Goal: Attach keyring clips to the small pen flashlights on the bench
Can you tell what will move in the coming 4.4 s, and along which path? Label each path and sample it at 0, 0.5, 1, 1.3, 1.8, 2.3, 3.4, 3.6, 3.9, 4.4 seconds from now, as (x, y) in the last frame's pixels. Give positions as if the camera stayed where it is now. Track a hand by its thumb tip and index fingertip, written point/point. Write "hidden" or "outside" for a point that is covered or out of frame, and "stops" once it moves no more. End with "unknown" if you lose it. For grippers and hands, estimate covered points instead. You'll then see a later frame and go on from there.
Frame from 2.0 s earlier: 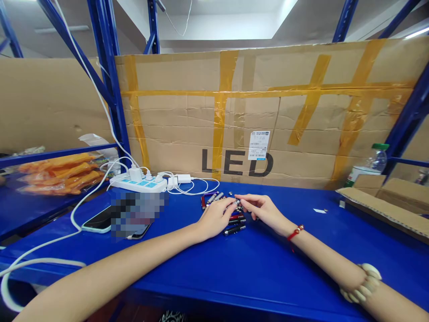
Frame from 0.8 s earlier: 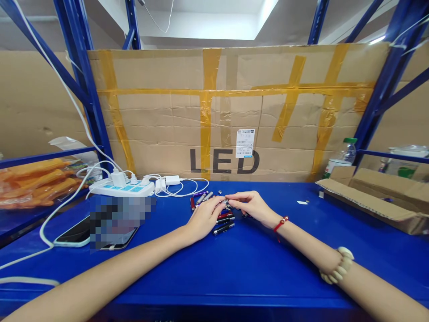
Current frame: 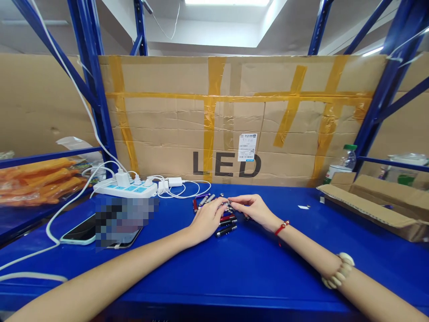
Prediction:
left hand: (225, 204)/(231, 204) (227, 210)/(231, 213) (228, 212)/(230, 216) (228, 210)/(231, 212) (227, 209)/(229, 209) (228, 208)/(235, 205) (228, 207)/(234, 201) (228, 207)/(233, 203) (226, 206)/(231, 203) (225, 205)/(230, 200)
right hand: (231, 205)/(226, 201) (232, 213)/(232, 212) (231, 214)/(235, 215) (230, 210)/(235, 213) (229, 207)/(235, 211) (229, 204)/(237, 210) (230, 202)/(230, 205) (230, 203)/(230, 205) (230, 203)/(227, 203) (230, 202)/(228, 201)

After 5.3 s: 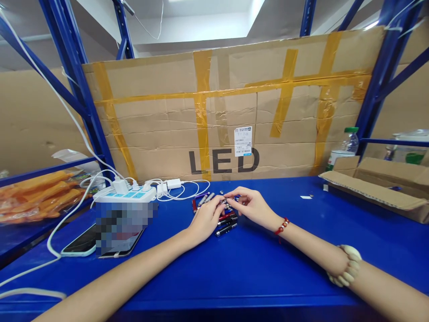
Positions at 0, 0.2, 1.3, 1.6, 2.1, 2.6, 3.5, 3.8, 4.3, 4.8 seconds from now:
right hand: (227, 200)/(224, 198) (228, 200)/(226, 199) (228, 203)/(223, 199) (228, 203)/(223, 199) (228, 203)/(224, 200) (229, 203)/(223, 199) (231, 207)/(230, 204) stops

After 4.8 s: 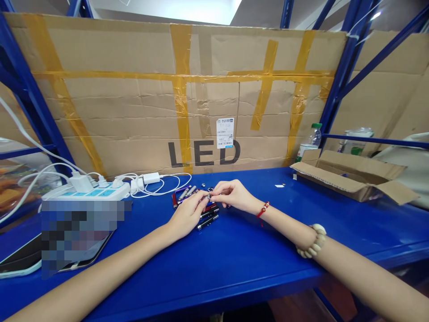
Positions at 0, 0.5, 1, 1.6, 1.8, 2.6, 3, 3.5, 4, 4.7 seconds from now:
left hand: (208, 199)/(213, 200) (208, 198)/(214, 197) (207, 200)/(208, 204) (208, 203)/(210, 207) (208, 203)/(209, 208) (205, 201)/(206, 205) (207, 199)/(213, 196) (205, 195)/(209, 194) (205, 196)/(212, 192) (208, 202)/(215, 204)
right hand: (211, 200)/(212, 198) (210, 200)/(210, 197) (212, 202)/(213, 200) (210, 205)/(217, 205) (210, 205)/(218, 205) (206, 200)/(218, 204) (206, 197)/(216, 202) (209, 195)/(208, 192) (209, 197)/(210, 196) (213, 204)/(216, 204)

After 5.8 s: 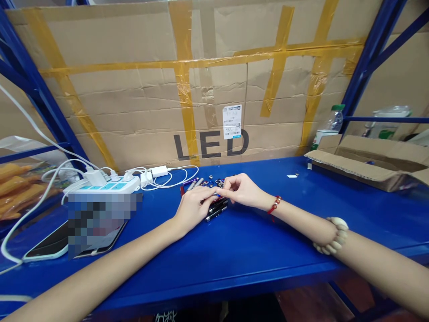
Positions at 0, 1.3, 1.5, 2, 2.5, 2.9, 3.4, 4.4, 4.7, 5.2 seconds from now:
left hand: (215, 196)/(223, 190) (216, 190)/(221, 190) (216, 192)/(222, 195) (218, 196)/(224, 197) (216, 194)/(224, 192) (215, 193)/(222, 187) (214, 190)/(221, 186) (217, 191)/(224, 189) (217, 192)/(222, 190) (217, 197)/(219, 199)
right hand: (215, 193)/(228, 196) (219, 190)/(222, 189) (220, 194)/(223, 192) (219, 200)/(228, 198) (217, 197)/(225, 196) (216, 193)/(222, 193) (215, 190)/(222, 190) (219, 191)/(220, 192) (221, 190)/(221, 192) (221, 199)/(227, 200)

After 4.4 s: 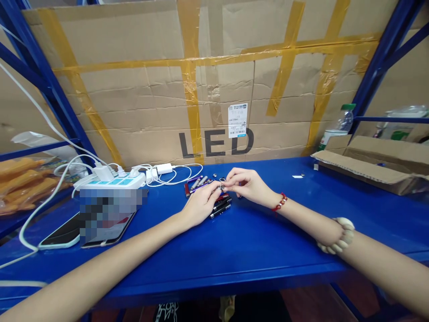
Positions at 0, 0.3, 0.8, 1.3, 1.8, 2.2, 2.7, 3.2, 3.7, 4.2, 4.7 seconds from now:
left hand: (221, 189)/(228, 187) (222, 189)/(226, 188) (222, 195)/(223, 196) (221, 194)/(223, 196) (221, 193)/(224, 194) (222, 192)/(225, 187) (219, 189)/(225, 186) (218, 186)/(221, 183) stops
right hand: (224, 189)/(224, 190) (225, 188)/(225, 190) (226, 197)/(231, 198) (223, 195)/(233, 195) (222, 193)/(231, 194) (220, 189)/(230, 191) (218, 188)/(229, 189) (220, 186)/(221, 183) (221, 188)/(222, 187) stops

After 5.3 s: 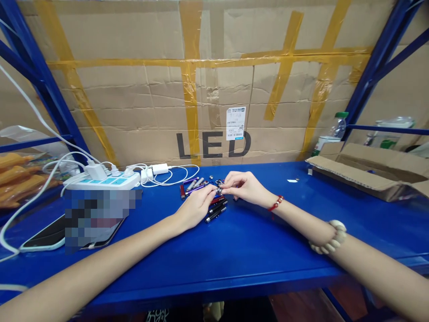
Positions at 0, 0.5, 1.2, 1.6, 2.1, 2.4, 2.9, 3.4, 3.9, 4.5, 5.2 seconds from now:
left hand: (217, 191)/(223, 195) (217, 195)/(225, 196) (219, 194)/(224, 193) (214, 186)/(217, 186) (211, 184)/(214, 184) (212, 184)/(215, 185) (213, 184)/(216, 187) (213, 186)/(217, 186) (215, 187)/(219, 187) stops
right hand: (222, 194)/(224, 193) (221, 198)/(228, 198) (220, 192)/(230, 193) (223, 177)/(228, 179) (229, 183)/(227, 185) (225, 188)/(221, 186) (226, 190)/(224, 191) (225, 191)/(224, 192) (221, 182)/(221, 181) (219, 181)/(217, 183) (220, 187)/(216, 181)

